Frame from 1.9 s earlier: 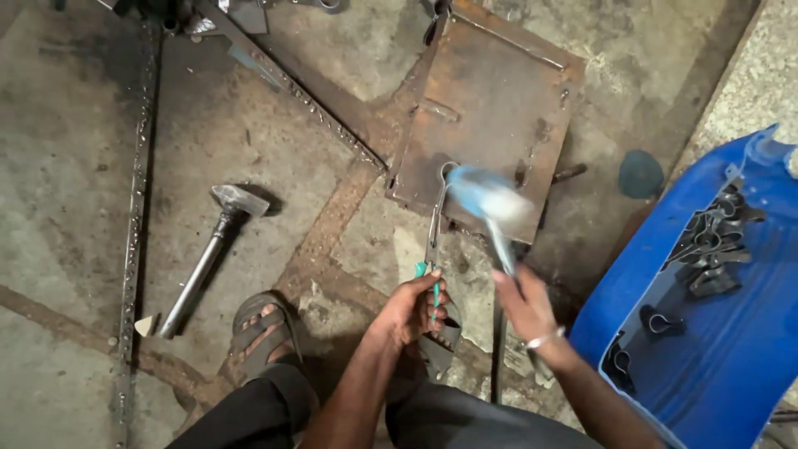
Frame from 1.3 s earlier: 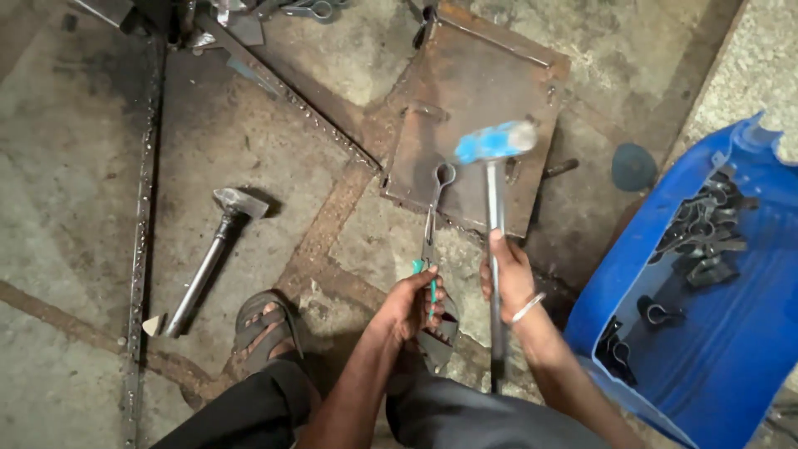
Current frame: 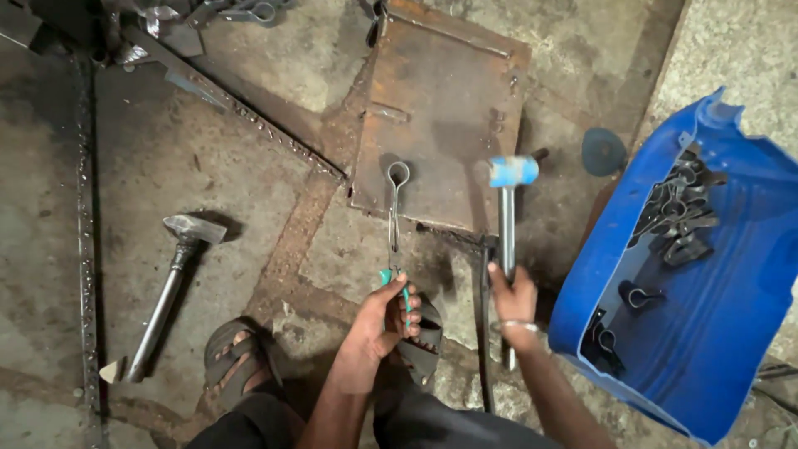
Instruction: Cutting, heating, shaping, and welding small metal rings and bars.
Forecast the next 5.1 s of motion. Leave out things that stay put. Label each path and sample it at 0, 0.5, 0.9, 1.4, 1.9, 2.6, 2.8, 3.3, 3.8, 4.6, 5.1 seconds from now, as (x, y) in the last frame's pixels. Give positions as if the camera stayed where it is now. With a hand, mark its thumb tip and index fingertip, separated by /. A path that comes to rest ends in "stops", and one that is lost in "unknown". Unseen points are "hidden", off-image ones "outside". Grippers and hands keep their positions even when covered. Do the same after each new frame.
blue-headed hammer: (507, 224) (488, 129) (494, 135) stops
looped metal ring clamp: (397, 177) (399, 180) (405, 181) (409, 185) stops
welding torch: (484, 274) (484, 274) (487, 287) (470, 312) (515, 333) (481, 251) (475, 249) (470, 247) (470, 249) (469, 249) (513, 260)
right hand: (492, 262)/(500, 277) (508, 211)/(529, 202) (481, 247)/(506, 233) (452, 340)/(474, 330) (506, 350)/(517, 342) (493, 263)/(493, 288) (488, 262)/(488, 285) (486, 259)/(488, 289) (487, 259)/(489, 289) (486, 258)/(489, 287) (511, 279)/(503, 299)

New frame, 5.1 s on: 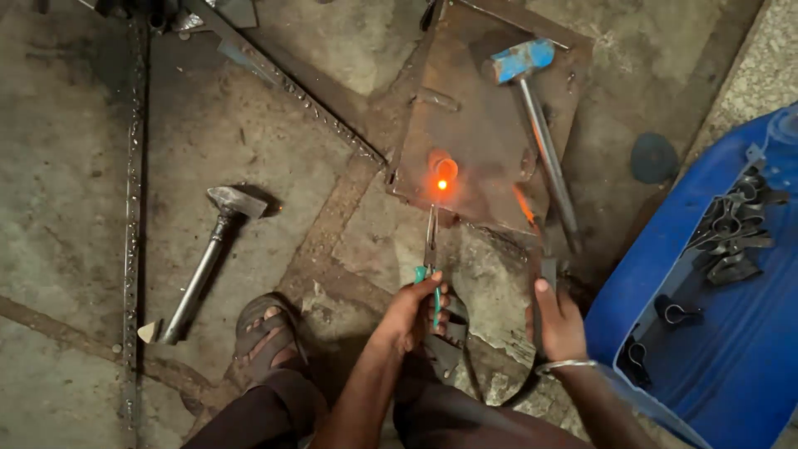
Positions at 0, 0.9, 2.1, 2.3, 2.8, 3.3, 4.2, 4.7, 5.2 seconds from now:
blue-headed hammer: (540, 128) (540, 128) (489, 219) stops
green-handled pliers: (429, 256) (353, 203) (369, 212) (369, 209) (364, 233) (367, 214) (379, 209) stops
looped metal ring clamp: (444, 175) (425, 198) (432, 194) stops
welding torch: (545, 264) (499, 333) stops
left hand: (437, 274)/(441, 291) (326, 220)/(314, 202) (343, 234)/(338, 200) (348, 233)/(339, 208) (352, 259)/(342, 263) (346, 241)/(346, 220) (361, 233)/(356, 217) stops
right hand: (539, 284)/(527, 302) (545, 222)/(575, 203) (492, 250)/(510, 254) (492, 250)/(511, 251) stops

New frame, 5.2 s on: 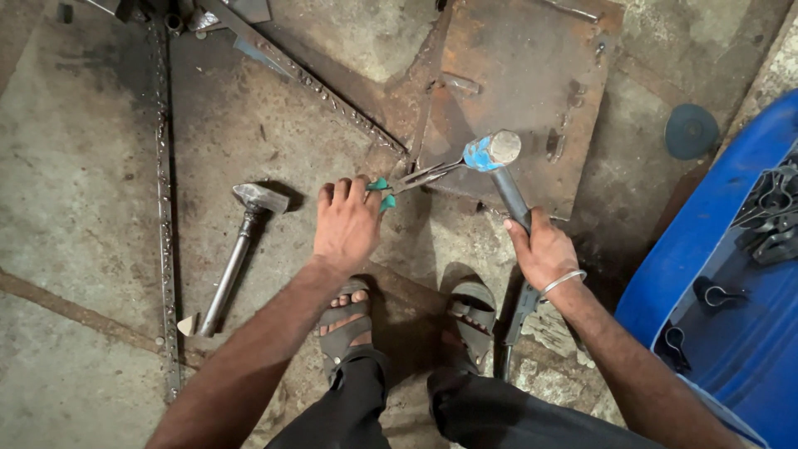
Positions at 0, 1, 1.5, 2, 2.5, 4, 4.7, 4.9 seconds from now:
blue-headed hammer: (509, 193) (515, 196) (530, 186) (528, 186) (544, 218) (575, 125) (582, 137) (582, 137)
green-handled pliers: (398, 186) (399, 191) (400, 194) (397, 189) (420, 139) (403, 170) (403, 175) (404, 178)
looped metal ring clamp: (451, 166) (453, 170) (472, 165) (467, 156) (464, 72) (475, 134) (474, 141) (479, 145)
welding torch: (522, 309) (522, 309) (522, 309) (522, 309) (522, 309) (522, 309) (537, 295) (549, 308)
left hand: (379, 212)/(374, 197) (362, 205)/(359, 193) (363, 207)/(361, 196) (361, 212)/(359, 197) (410, 172)/(403, 176) (380, 189)/(368, 176) stops
right hand: (508, 224)/(532, 222) (518, 226)/(535, 232) (531, 220)/(550, 229) (523, 222)/(529, 236) (536, 240)/(538, 257) (576, 164)/(595, 149) (514, 308)/(562, 302) (525, 332)/(561, 320)

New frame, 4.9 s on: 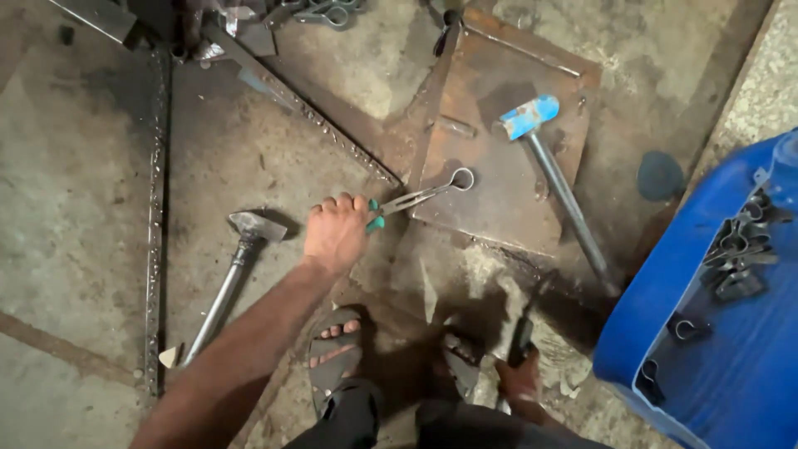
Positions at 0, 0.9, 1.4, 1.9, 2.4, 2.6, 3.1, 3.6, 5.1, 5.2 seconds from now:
welding torch: (521, 337) (523, 257) stops
right hand: (497, 360)/(530, 348) (534, 268)/(535, 289) (534, 268)/(535, 286) (532, 265)/(532, 283) (531, 265)/(524, 279) (532, 266)/(531, 286) (530, 265)/(522, 275) (533, 267)/(533, 291) stops

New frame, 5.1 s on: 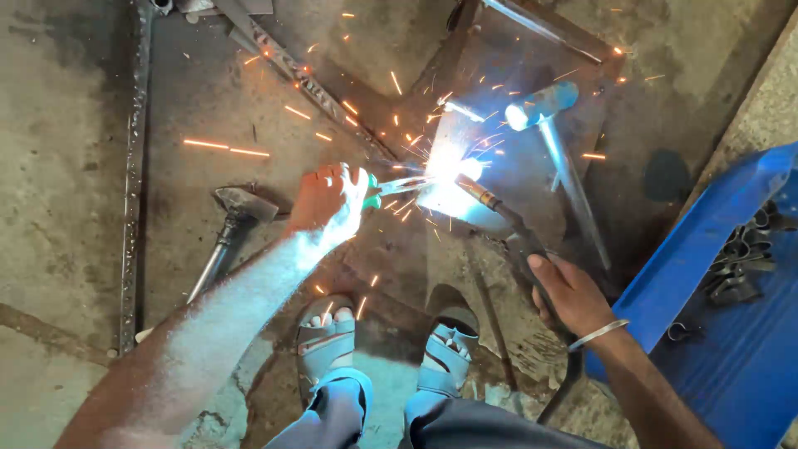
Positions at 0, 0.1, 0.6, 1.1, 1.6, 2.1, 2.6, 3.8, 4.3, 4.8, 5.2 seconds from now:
green-handled pliers: (388, 188) (387, 187) (389, 187) (387, 186) (315, 91) (273, 173) (322, 201) (323, 222) (314, 228) (370, 223) (388, 230)
looped metal ring clamp: (465, 171) (463, 169) (466, 169) (461, 163) (358, 12) hidden hidden hidden hidden hidden hidden
welding torch: (526, 246) (525, 246) (539, 244) (512, 278) (505, 292) (497, 285) stops
looped metal ring clamp: hidden hidden hidden hidden hidden hidden hidden hidden hidden (377, 245) (452, 175)
left hand: (358, 196)/(351, 178) (361, 196)/(352, 175) (353, 195)/(351, 182) (359, 198)/(348, 186) (309, 128)/(295, 119) (273, 185)/(277, 192) (311, 221)/(314, 220) (323, 240)/(326, 239) (319, 240)/(323, 241) (357, 240)/(366, 242) (373, 253)/(376, 250)
right hand: (533, 261)/(526, 277) (533, 260)/(528, 280) (550, 255)/(543, 276) (502, 305)/(530, 281) (488, 314)/(518, 284) (646, 289)/(654, 288) (583, 322)/(592, 319) (403, 271)/(404, 248) (377, 255)/(375, 250) (392, 270)/(386, 231) (442, 182)/(465, 151)

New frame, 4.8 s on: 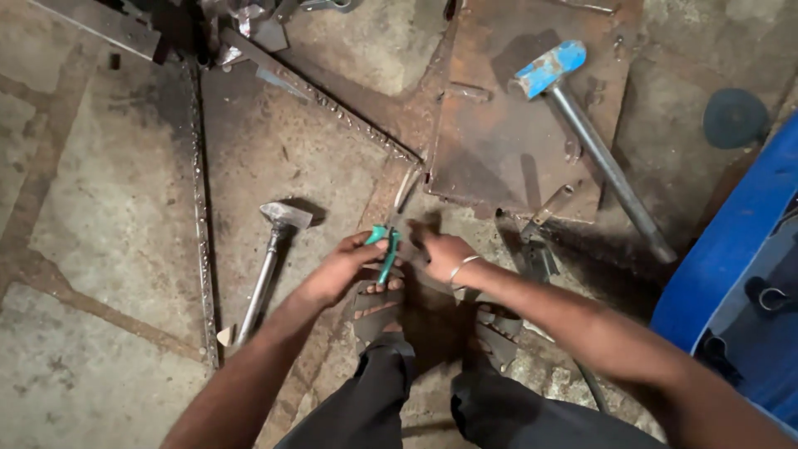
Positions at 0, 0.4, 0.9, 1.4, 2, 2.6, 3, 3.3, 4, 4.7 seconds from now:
green-handled pliers: (391, 224) (414, 228) (419, 237) stops
looped metal ring clamp: (411, 243) (472, 164) stops
left hand: (380, 241)/(392, 243) (401, 252)/(408, 249) (406, 259)/(415, 252) (405, 263)/(413, 253) (405, 267)/(412, 260) (407, 264)/(409, 265) (410, 266)/(412, 257) (408, 265)/(413, 258) (410, 268)/(419, 262) (414, 266)/(422, 261)
right hand: (429, 266)/(419, 229) (461, 172)/(483, 137) (461, 174)/(483, 139) (464, 174)/(488, 139) (463, 177)/(487, 143) (461, 182)/(482, 146) (460, 185)/(483, 147) (461, 184)/(483, 147) (460, 185)/(482, 146) (464, 179)/(488, 144)

